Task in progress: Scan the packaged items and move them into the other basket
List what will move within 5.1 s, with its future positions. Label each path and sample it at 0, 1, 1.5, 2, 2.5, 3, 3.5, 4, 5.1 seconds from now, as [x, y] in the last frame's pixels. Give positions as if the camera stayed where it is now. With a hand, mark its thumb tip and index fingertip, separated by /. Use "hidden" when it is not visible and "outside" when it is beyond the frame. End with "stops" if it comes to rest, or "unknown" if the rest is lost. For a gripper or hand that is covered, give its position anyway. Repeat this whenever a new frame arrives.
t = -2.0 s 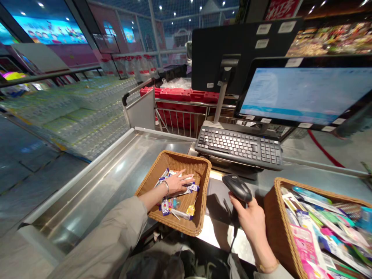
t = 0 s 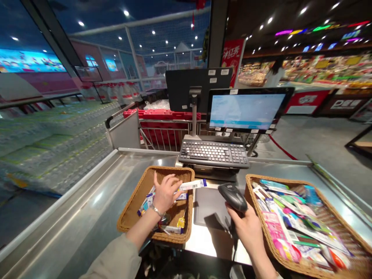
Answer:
black handheld barcode scanner: [232, 198] [231, 204] [231, 203] [233, 201] [237, 200] [248, 200] [265, 203] [290, 208] outside
white candy stick pack with purple ends: [193, 185] [210, 182] [210, 181] [212, 178] [215, 177] [222, 178] [234, 179] [248, 182] [289, 212]
left hand: [183, 189]/[183, 183] [199, 185]/[200, 181] [199, 183]/[200, 179] [201, 181]/[202, 177] [205, 180]/[205, 176] [212, 181]/[211, 176] [224, 182]/[223, 177] [239, 184]/[238, 179] [277, 201]/[280, 197]
right hand: [229, 205]/[232, 199] [230, 215]/[231, 213] [232, 215]/[231, 212] [234, 212]/[233, 207] [236, 212]/[234, 204] [246, 210]/[247, 201] [262, 211]/[262, 202] [285, 214]/[286, 207] [362, 238]/[362, 241]

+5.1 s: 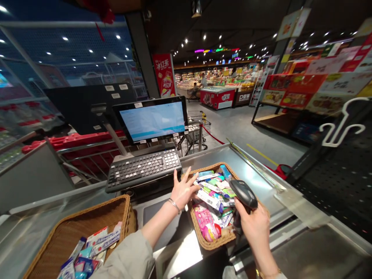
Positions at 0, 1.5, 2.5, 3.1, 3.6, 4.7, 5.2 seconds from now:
black handheld barcode scanner: [244, 195] [174, 202] [138, 227] [136, 226] [138, 225] [146, 221] [147, 221]
left hand: [199, 194]/[201, 189] [143, 226]/[137, 203] outside/[83, 258] outside/[78, 271] outside/[64, 275] outside/[75, 272] outside/[76, 265]
right hand: [237, 200]/[243, 198] [167, 212]/[176, 206] [131, 241]/[141, 231] [128, 239]/[140, 229] [129, 238]/[142, 228] [138, 235]/[150, 225] [139, 235]/[151, 224]

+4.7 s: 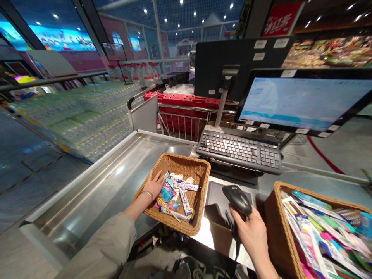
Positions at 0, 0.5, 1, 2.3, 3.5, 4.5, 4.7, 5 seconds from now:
black handheld barcode scanner: [237, 200] [238, 200] [239, 202] [242, 204] [252, 209] stops
small blue candy tube: hidden hidden hidden [171, 192] [214, 178] [226, 179] [228, 180] [229, 180]
left hand: [162, 193]/[165, 186] [161, 194]/[167, 183] [172, 194]/[175, 197] [170, 194]/[168, 191] [205, 178]/[203, 177] unknown
right hand: [232, 207]/[236, 204] [233, 208]/[237, 204] [233, 209]/[237, 205] [238, 212]/[241, 206] [249, 220]/[251, 214] [252, 223]/[250, 218] stops

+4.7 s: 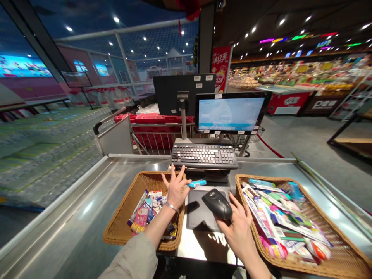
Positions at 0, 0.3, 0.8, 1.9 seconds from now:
black handheld barcode scanner: [217, 205] [217, 205] [219, 206] [247, 204]
small blue candy tube: [197, 184] [198, 184] [199, 184] [219, 183]
right hand: [217, 216]/[217, 212] [218, 217]/[217, 213] [219, 218]/[219, 215] [247, 215]/[246, 204]

